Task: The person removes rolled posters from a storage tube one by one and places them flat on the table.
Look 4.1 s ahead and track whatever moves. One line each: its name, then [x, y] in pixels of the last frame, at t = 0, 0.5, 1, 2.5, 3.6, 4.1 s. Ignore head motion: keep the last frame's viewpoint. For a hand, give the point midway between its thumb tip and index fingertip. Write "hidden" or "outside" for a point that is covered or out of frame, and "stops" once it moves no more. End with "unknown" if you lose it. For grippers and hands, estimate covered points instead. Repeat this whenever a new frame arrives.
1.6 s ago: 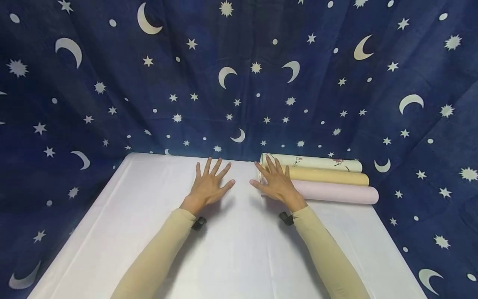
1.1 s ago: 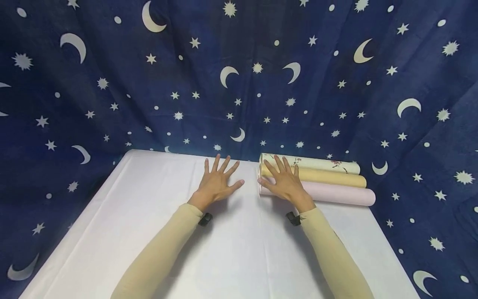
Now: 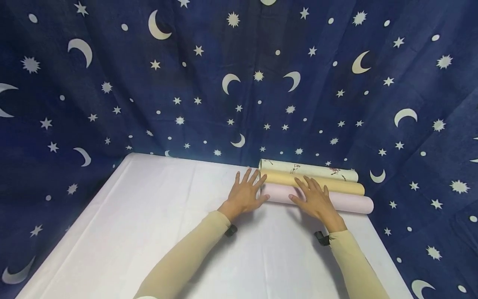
pink storage tube: [317, 199] [317, 199] [317, 198] [317, 202] [292, 203] [275, 207]
left hand: [269, 184] [278, 191] [288, 193] [282, 197] [253, 200] [238, 205]
right hand: [295, 186] [306, 191] [310, 194] [315, 202] [287, 203] [272, 208]

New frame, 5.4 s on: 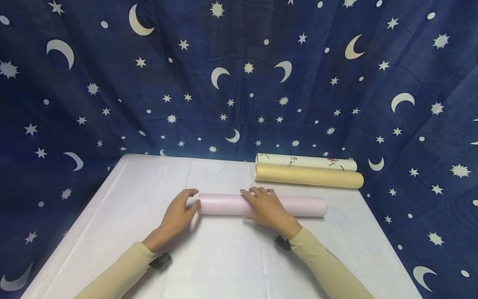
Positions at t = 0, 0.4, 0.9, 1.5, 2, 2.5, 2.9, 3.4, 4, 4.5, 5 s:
pink storage tube: [262, 205] [263, 205] [263, 205] [263, 206] [263, 206] [263, 206] [265, 205] [275, 203] [288, 203] [297, 200] [303, 199]
photo poster with white back: hidden hidden hidden hidden hidden [195, 206] [193, 204] [197, 202] [202, 201] [206, 199] [206, 198]
left hand: [200, 197] [199, 200] [201, 201] [203, 201] [199, 203] [197, 203] [192, 202] [189, 199] [188, 198] [184, 196] [176, 195]
right hand: [243, 204] [226, 204] [222, 204] [221, 205] [222, 205] [223, 206] [225, 206] [235, 203] [247, 203] [257, 201] [264, 199]

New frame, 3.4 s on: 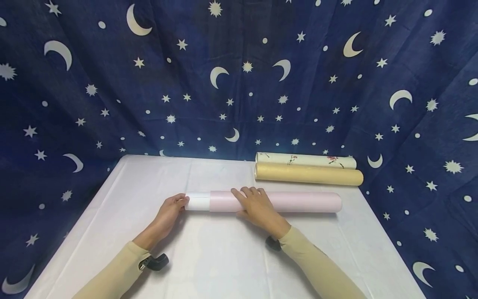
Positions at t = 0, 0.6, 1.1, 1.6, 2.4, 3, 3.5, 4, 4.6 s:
pink storage tube: [276, 202] [288, 201] [298, 199] [303, 197] [310, 195] [319, 195] [316, 189] stops
photo poster with white back: [198, 202] [203, 200] [206, 199] [207, 198] [208, 194] [197, 189] [199, 185] [213, 189] [234, 197]
left hand: [190, 199] [188, 197] [185, 195] [177, 195] [167, 192] [150, 192] [151, 189] [165, 188] [189, 187]
right hand: [235, 202] [248, 201] [257, 200] [264, 198] [273, 194] [283, 190] [283, 188] [288, 181] [267, 189]

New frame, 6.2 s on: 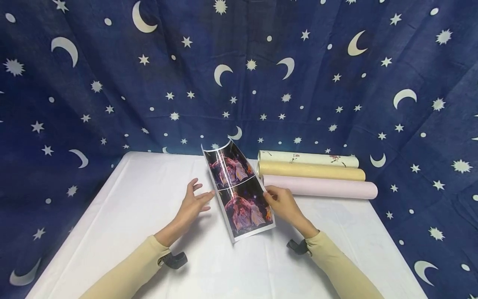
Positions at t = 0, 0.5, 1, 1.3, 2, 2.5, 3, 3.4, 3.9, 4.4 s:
photo poster with white back: [239, 189] [236, 188] [239, 192] [239, 193] [237, 195] [236, 195] [231, 195] [224, 194] [216, 195] [203, 192]
left hand: [204, 184] [205, 186] [204, 188] [206, 191] [204, 192] [202, 193] [196, 193] [190, 193] [181, 192] [169, 190]
right hand: [264, 193] [265, 193] [270, 187] [271, 187] [271, 190] [268, 191] [262, 190] [258, 190] [254, 193] [236, 191]

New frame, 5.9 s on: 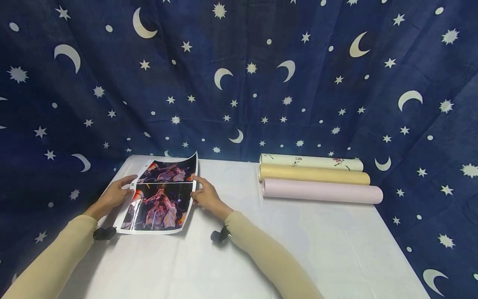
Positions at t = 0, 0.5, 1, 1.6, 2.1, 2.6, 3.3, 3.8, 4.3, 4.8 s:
photo poster with white back: [162, 189] [157, 187] [149, 189] stops
left hand: [133, 184] [124, 184] [122, 172] [148, 164] [177, 174] [200, 182] [223, 185] [239, 180] [249, 172] [255, 170]
right hand: [193, 186] [188, 185] [191, 184] [209, 177] [235, 182] [262, 185] [287, 184] [298, 180] [302, 173] [301, 167]

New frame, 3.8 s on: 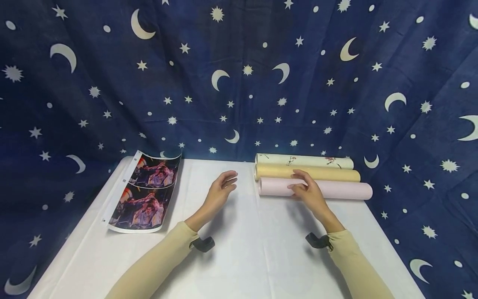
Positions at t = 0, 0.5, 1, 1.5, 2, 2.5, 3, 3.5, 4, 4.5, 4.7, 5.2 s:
yellow storage tube: [308, 173] [308, 173] [308, 173] [307, 173] [307, 173] [310, 171] [312, 169] [317, 165] [321, 174] [324, 184] [320, 189] [306, 207]
left hand: [237, 179] [246, 172] [252, 169] [257, 170] [260, 171] [266, 162] [272, 159] [266, 158] [266, 165] [261, 178] [257, 184] [245, 202]
right hand: [294, 178] [297, 172] [296, 166] [290, 167] [288, 169] [288, 168] [295, 167] [293, 163] [294, 171] [291, 182] [288, 189] [275, 207]

